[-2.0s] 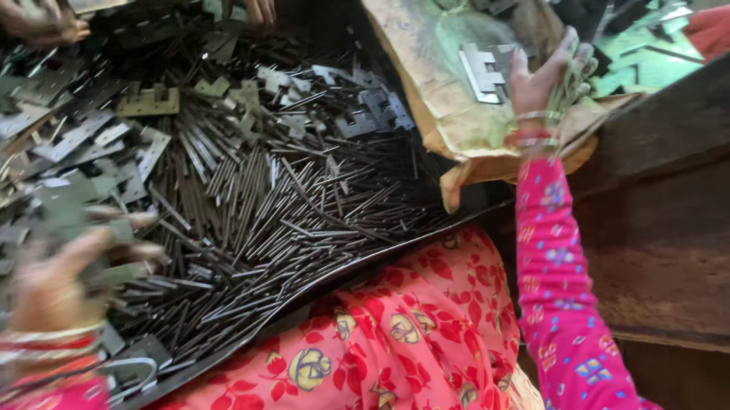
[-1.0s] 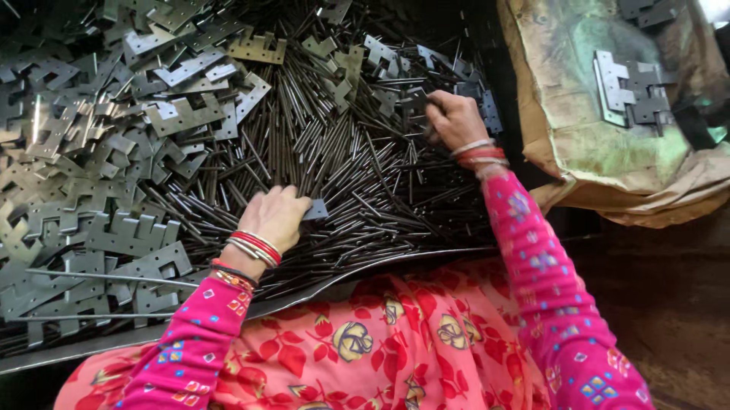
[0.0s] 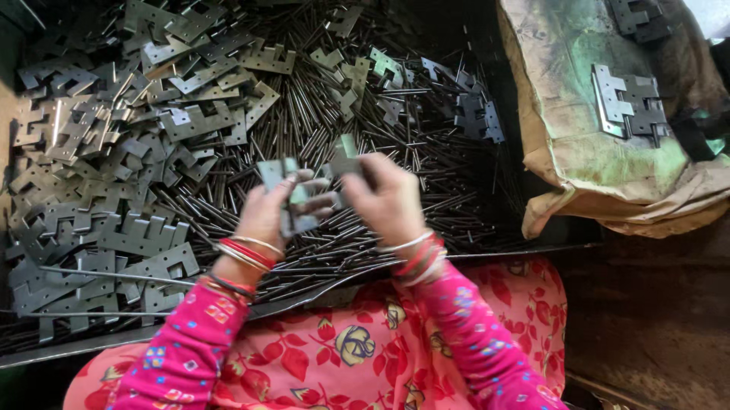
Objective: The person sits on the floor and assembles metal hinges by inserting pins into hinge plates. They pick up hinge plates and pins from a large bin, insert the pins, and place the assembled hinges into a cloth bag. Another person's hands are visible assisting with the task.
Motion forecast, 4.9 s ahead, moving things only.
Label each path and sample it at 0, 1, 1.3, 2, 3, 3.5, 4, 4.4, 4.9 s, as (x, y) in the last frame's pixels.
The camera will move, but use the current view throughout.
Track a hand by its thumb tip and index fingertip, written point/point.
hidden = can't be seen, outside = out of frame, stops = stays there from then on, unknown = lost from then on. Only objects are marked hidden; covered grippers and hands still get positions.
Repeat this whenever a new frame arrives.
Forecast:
notched steel hinge plate: (284, 194) (303, 214) (314, 212) (420, 148) (604, 103) stops
notched steel hinge plate: (343, 165) (324, 204) (335, 201) (428, 145) (614, 103) (614, 103) (614, 103) (614, 103) hidden
notched steel hinge plate: hidden hidden hidden (245, 156) (271, 190) (276, 194) (283, 195) (171, 169) (305, 207)
notched steel hinge plate: hidden hidden hidden hidden (473, 102) (463, 101) (380, 177) (411, 153) (340, 211)
steel hinge pin: hidden hidden hidden hidden hidden hidden hidden (208, 175) (237, 168)
left hand: (289, 179)/(306, 180) (264, 180)/(252, 184) (180, 219)/(159, 214) (198, 165)/(190, 159) (279, 195)/(290, 195) (285, 207)/(271, 198) (290, 207)/(271, 204) (189, 142)/(203, 146) (311, 184)/(329, 181)
right hand: (346, 179)/(348, 168) (334, 217)/(327, 208) (340, 215)/(336, 206) (432, 178)/(440, 164) (459, 119)/(471, 107) (475, 95)/(482, 96) (392, 172)/(395, 168) (445, 146)/(442, 144) (331, 178)/(339, 154)

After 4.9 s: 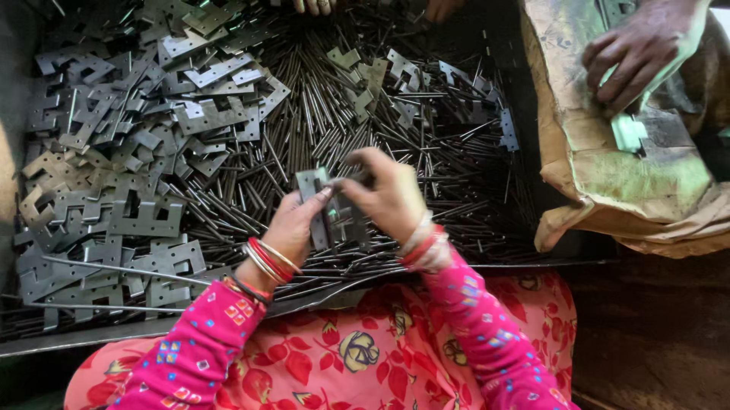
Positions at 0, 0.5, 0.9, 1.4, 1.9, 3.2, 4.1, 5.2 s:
notched steel hinge plate: (314, 206) (307, 208) (330, 211) (338, 217) (582, 109) (654, 93) hidden hidden
notched steel hinge plate: (349, 212) (324, 206) (347, 203) (357, 210) (608, 111) (667, 96) hidden hidden
notched steel hinge plate: (389, 197) (389, 197) (389, 197) (389, 197) (389, 197) (379, 180) (383, 200) (358, 173)
notched steel hinge plate: hidden hidden hidden hidden hidden (195, 80) (258, 156) (314, 199)
steel hinge pin: (248, 163) (270, 159) hidden hidden hidden hidden hidden hidden
left hand: (320, 183)/(338, 181) (313, 183)/(334, 181) (229, 162)/(210, 153) (219, 172)/(211, 164) (221, 177)/(208, 167) (205, 115)/(196, 85) (260, 167)/(247, 162) (308, 170)/(334, 176)
right hand: (342, 179)/(350, 155) (341, 218)/(338, 201) (351, 220)/(346, 207) (353, 229)/(350, 213) (593, 133)/(600, 123) (390, 190)/(396, 184) (388, 210)/(390, 191) (359, 195)/(365, 169)

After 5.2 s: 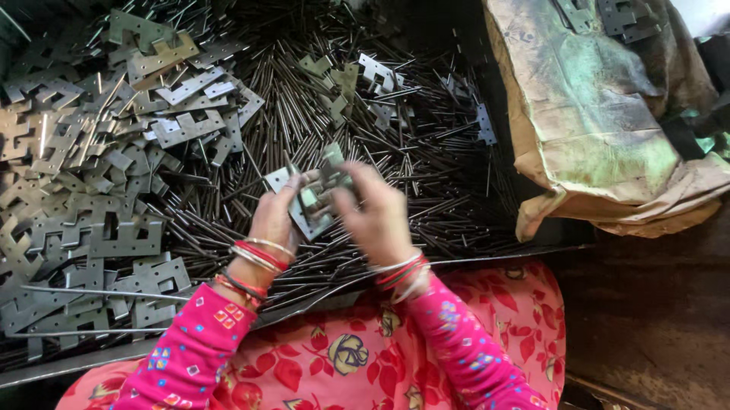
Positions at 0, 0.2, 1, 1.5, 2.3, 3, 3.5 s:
notched steel hinge plate: (334, 172) (314, 213) (620, 127) (675, 83) (675, 83) hidden hidden
notched steel hinge plate: (295, 202) (293, 211) (600, 125) (656, 82) (656, 82) hidden hidden
left hand: (289, 173)/(315, 178) (280, 178)/(310, 184) (406, 260)/(416, 251) (432, 291)/(440, 269) (435, 304)/(440, 291) (432, 278)/(433, 267) (412, 232)/(420, 240)
right hand: (339, 194)/(343, 168) (324, 210)/(327, 186) (584, 133)/(592, 122) (722, 126)/outside (496, 209)/(516, 196) (474, 193)/(499, 183) (474, 192)/(505, 180)

